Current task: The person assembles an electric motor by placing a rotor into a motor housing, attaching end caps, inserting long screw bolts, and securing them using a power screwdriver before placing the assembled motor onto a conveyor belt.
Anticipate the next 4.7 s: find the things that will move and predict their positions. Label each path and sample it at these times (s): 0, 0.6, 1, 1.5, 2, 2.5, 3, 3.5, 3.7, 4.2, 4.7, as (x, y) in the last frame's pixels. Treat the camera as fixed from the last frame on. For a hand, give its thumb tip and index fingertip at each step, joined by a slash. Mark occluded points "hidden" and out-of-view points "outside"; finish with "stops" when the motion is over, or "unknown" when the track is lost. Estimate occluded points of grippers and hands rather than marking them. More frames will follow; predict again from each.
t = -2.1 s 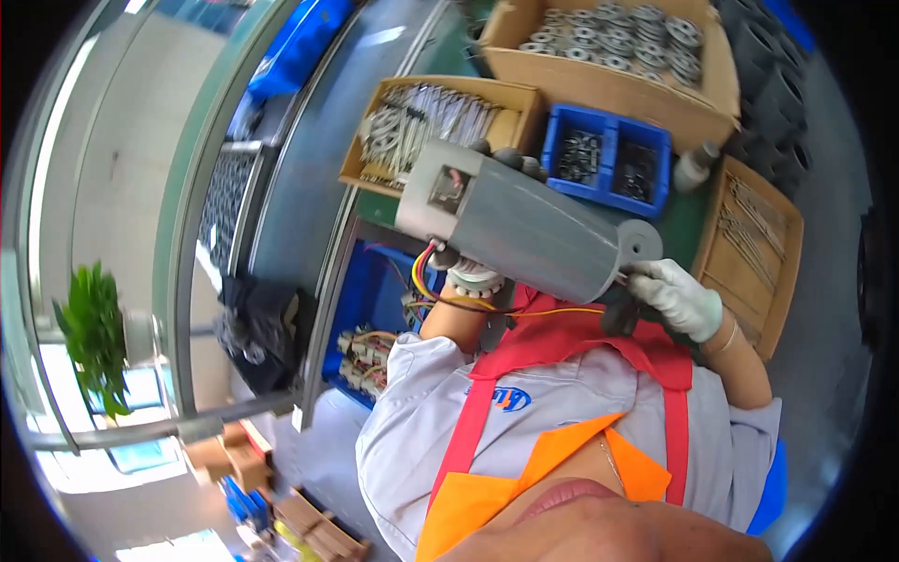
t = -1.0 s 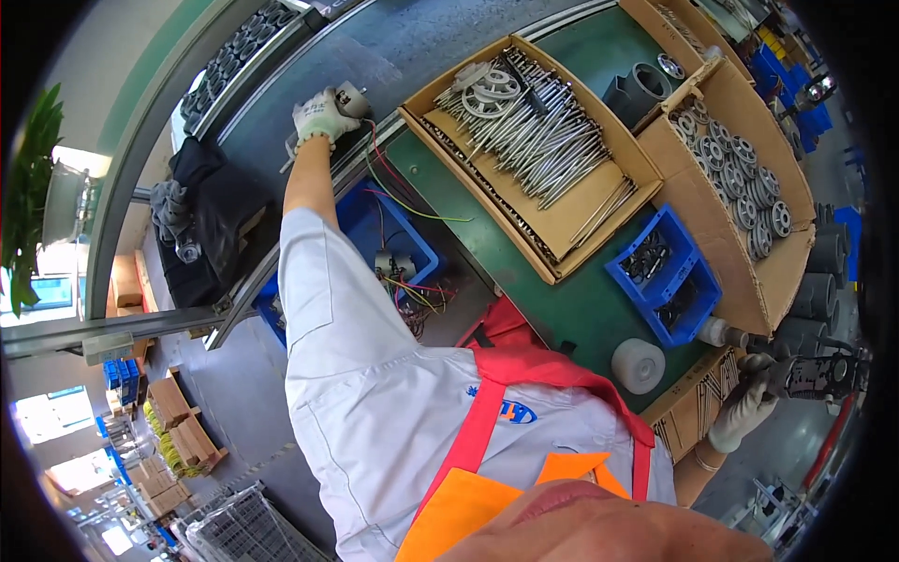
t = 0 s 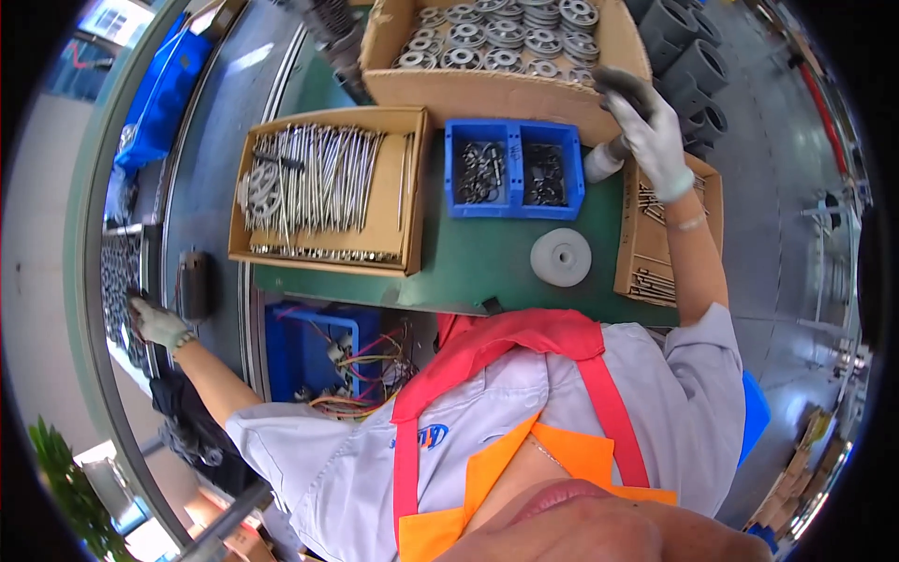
black ring washer: hidden hidden hidden (486, 174) (484, 249) (559, 257) hidden hidden hidden hidden hidden
round silver end cap: hidden hidden hidden hidden (605, 70) (564, 260) (565, 261) (560, 251) (571, 248) (558, 245) (562, 245)
copper-wound rotor: hidden hidden hidden hidden hidden hidden hidden (650, 473) (660, 456) (675, 461) (722, 353)
left hand: (145, 297)/(132, 300) (257, 337)/(240, 337) (483, 187)/(486, 178) (488, 174)/(487, 164) (474, 258)/(469, 246) (543, 260)/(552, 248) (564, 289)/(573, 236) (536, 268)/(575, 256) (560, 252)/(576, 232) (538, 248)/(553, 231) (549, 277)/(539, 221)
right hand: (613, 96)/(601, 74) (592, 111)/(588, 100) (629, 133)/(622, 126) (563, 83)/(562, 76) (619, 53)/(623, 44) (602, 296)/(593, 284) (793, 407)/(798, 398) (673, 475)/(673, 483) (680, 454)/(684, 468) (696, 461)/(689, 453) (729, 366)/(735, 323)

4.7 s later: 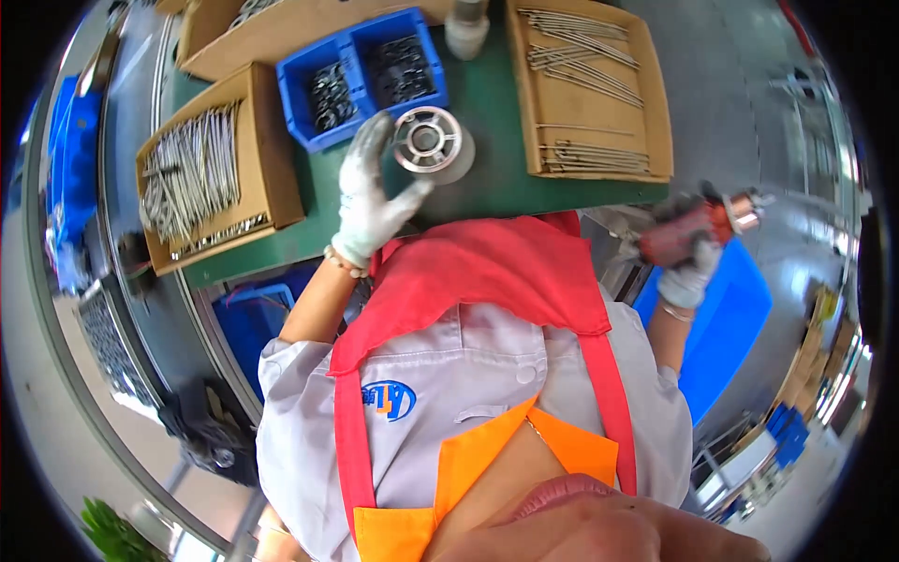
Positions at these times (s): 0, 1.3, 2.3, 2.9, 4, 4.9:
round silver end cap: (427, 139) (435, 151) (440, 160) hidden (433, 158) (433, 158)
copper-wound rotor: (691, 229) (476, 123) (452, 120) (416, 133) (429, 136) hidden
grey stepped metal sleeve: (468, 25) (468, 25) (468, 25) (398, 31) (414, 74) (414, 74)
grey cylindrical motor housing: hidden hidden hidden hidden (579, 120) (448, 289)
left hand: (425, 180)/(388, 123) (457, 181)/(425, 113) (462, 179)/(412, 117) (452, 144)/(434, 110) (544, 204)/(533, 101) (409, 299)/(379, 150)
right hand: (704, 246)/(704, 189) (444, 168)/(435, 90) (485, 45)/(492, 3) (395, 100)/(398, 15) (618, 167)/(614, 114) (345, 310)/(374, 257)

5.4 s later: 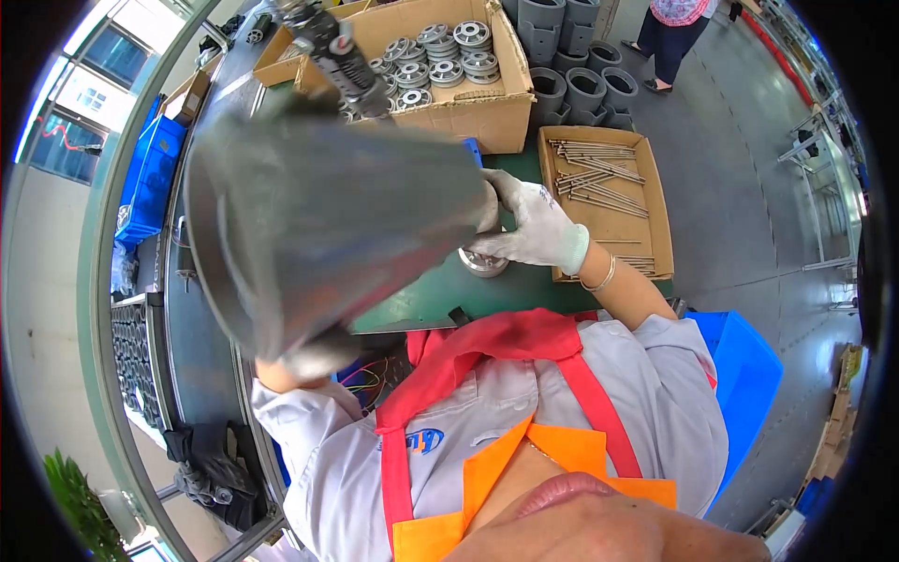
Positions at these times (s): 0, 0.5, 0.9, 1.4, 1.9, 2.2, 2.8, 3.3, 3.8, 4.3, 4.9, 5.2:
grey stepped metal sleeve: (486, 207) (493, 182) (498, 165) (503, 146) (503, 155) stops
grey cylindrical motor housing: (330, 225) (424, 267) (451, 279) (476, 250) (484, 256) (471, 246) (474, 246) (472, 255) stops
perforated end cap with wires: hidden hidden hidden hidden hidden hidden hidden hidden hidden hidden (258, 387) (247, 323)
left hand: (382, 272)/(283, 131) (468, 266)/(456, 160) (486, 292)/(494, 231) (480, 319)/(445, 245) (494, 282)/(469, 235) (495, 279)/(460, 229) (471, 269)/(471, 227) (479, 276)/(469, 225) (311, 370)/(300, 366) (335, 401)/(341, 405) (253, 397)/(260, 388) (237, 385)/(248, 354)
right hand: (473, 249)/(470, 178) (440, 240)/(397, 190) (450, 253)/(438, 220) (526, 116)/(518, 98) (531, 233)/(517, 157) (493, 287)/(490, 202) (501, 290)/(488, 206) (497, 193)/(473, 163) (484, 188)/(474, 179) (468, 183)/(461, 174) (478, 236)/(461, 222) (473, 250)/(452, 239)

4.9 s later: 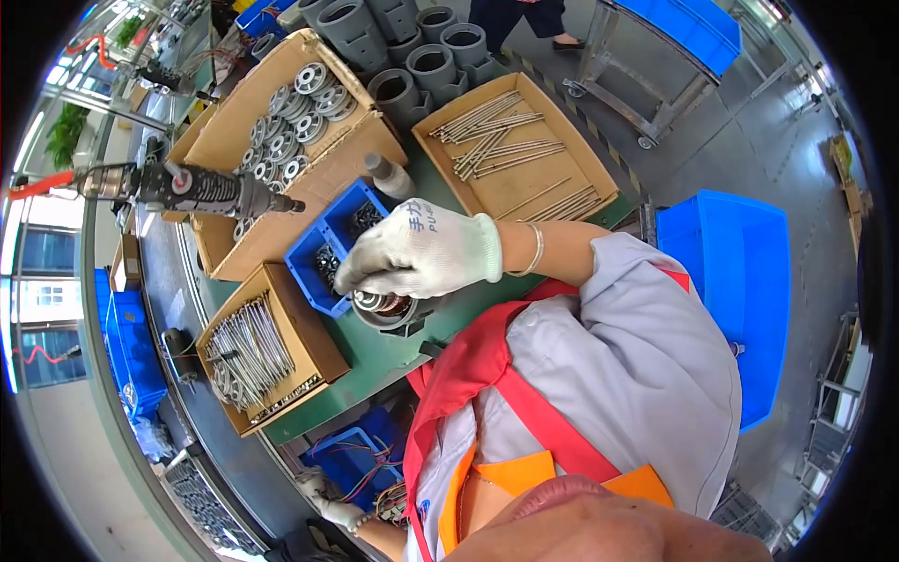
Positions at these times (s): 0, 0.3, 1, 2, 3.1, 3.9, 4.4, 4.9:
grey cylindrical motor housing: (393, 309) (393, 309) (393, 309) (393, 309) (393, 309) (396, 309) (397, 308) (445, 289)
perforated end cap with wires: (312, 482) (261, 443) (511, 196) (503, 181) (334, 274) (367, 310) (369, 294) (366, 292)
left hand: (312, 492)/(314, 481) (281, 497)/(275, 468) (521, 296)/(515, 265) (503, 303)/(493, 251) (366, 339)/(295, 267) (375, 313)/(349, 270) (278, 316)/(279, 319) (220, 365)/(214, 346)
right hand: (375, 293)/(353, 290) (382, 306)/(357, 307) (510, 272)/(519, 128) (557, 203)/(505, 132) (440, 324)/(343, 210) (420, 320)/(366, 251) (432, 318)/(371, 237) (509, 171)/(508, 160)

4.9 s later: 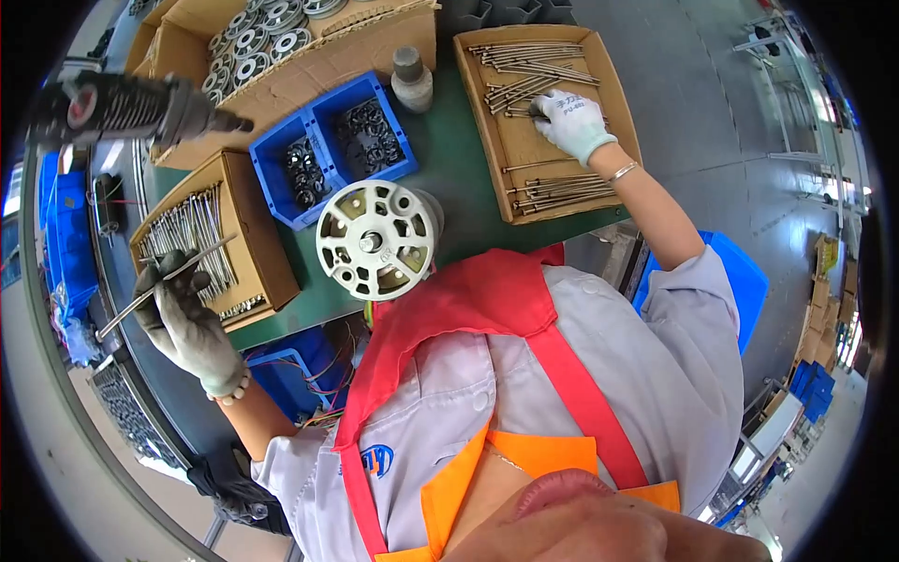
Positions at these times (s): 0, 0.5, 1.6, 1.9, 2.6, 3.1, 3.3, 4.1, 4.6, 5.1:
perforated end cap with wires: (375, 240) (375, 240) (383, 241) (374, 236) (379, 240) (373, 240) (379, 234) (393, 240) (408, 254) (407, 256)
long steel bolt: (169, 284) (228, 193) (353, 160) (377, 156) (398, 150) (394, 155) (407, 144) (301, 225) (367, 206) (382, 198)
long steel bolt: hidden (577, 131) (433, 344) (396, 281) hidden hidden hidden (438, 278) (412, 292) (389, 288)
left hand: (156, 294)/(151, 266) (278, 212)/(277, 155) (370, 206)/(366, 167) (391, 244)/(356, 175) (390, 260)/(358, 187) (393, 253)/(364, 190) (388, 245)/(372, 174) (408, 258)/(370, 176) (425, 348)/(364, 184) (400, 363)/(358, 189)
right hand: (540, 121)/(541, 109) (581, 102)/(578, 84) (452, 344)/(391, 307) (437, 317)/(409, 280) (476, 291)/(418, 271) (478, 284)/(422, 274) (480, 284)/(420, 275) (332, 243)/(300, 179) (396, 237)/(357, 198) (407, 241)/(365, 200)

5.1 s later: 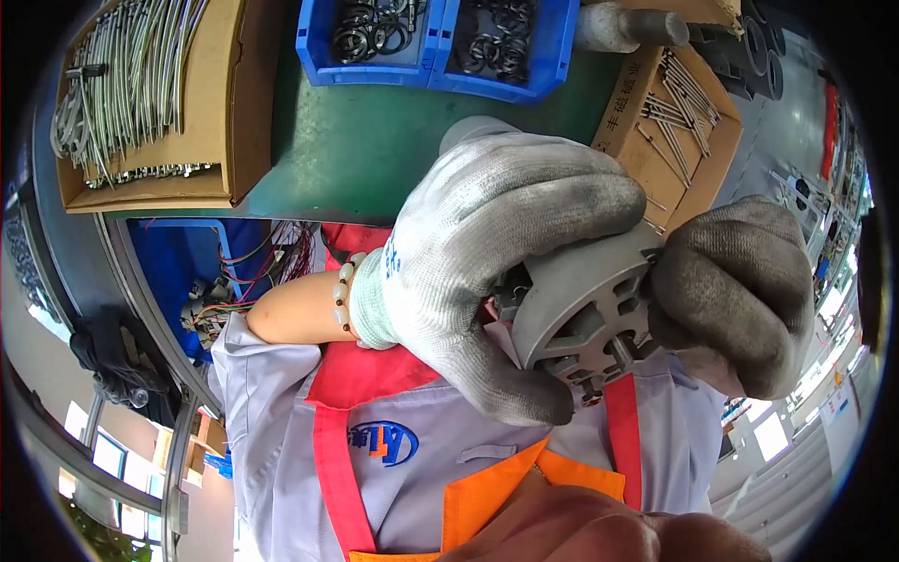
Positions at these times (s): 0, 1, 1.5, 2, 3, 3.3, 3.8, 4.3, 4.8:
grey cylindrical motor housing: (485, 148) (522, 237) (535, 275) (520, 260) (499, 236) (494, 232) (526, 236) (561, 242) (547, 215)
perforated end cap with wires: (587, 316) (581, 288) (583, 227) (551, 210) (547, 218) (504, 209) (510, 210) (517, 213) (475, 218)
long steel bolt: (655, 261) (602, 231) (614, 167) hidden hidden hidden hidden hidden hidden
long steel bolt: (590, 393) (583, 362) (573, 276) hidden (536, 269) (530, 268) (518, 266) (506, 265) (469, 265)
left hand: (496, 428)/(614, 191) (548, 316)/(602, 179) (564, 258)/(597, 94) (519, 199)/(563, 102) (519, 290)/(482, 77) (472, 188)/(439, 76) (462, 186)/(421, 64) (480, 258)/(422, 67) (431, 274)/(375, 81)
right hand: (629, 329)/(669, 280) (667, 294)/(679, 203) unknown

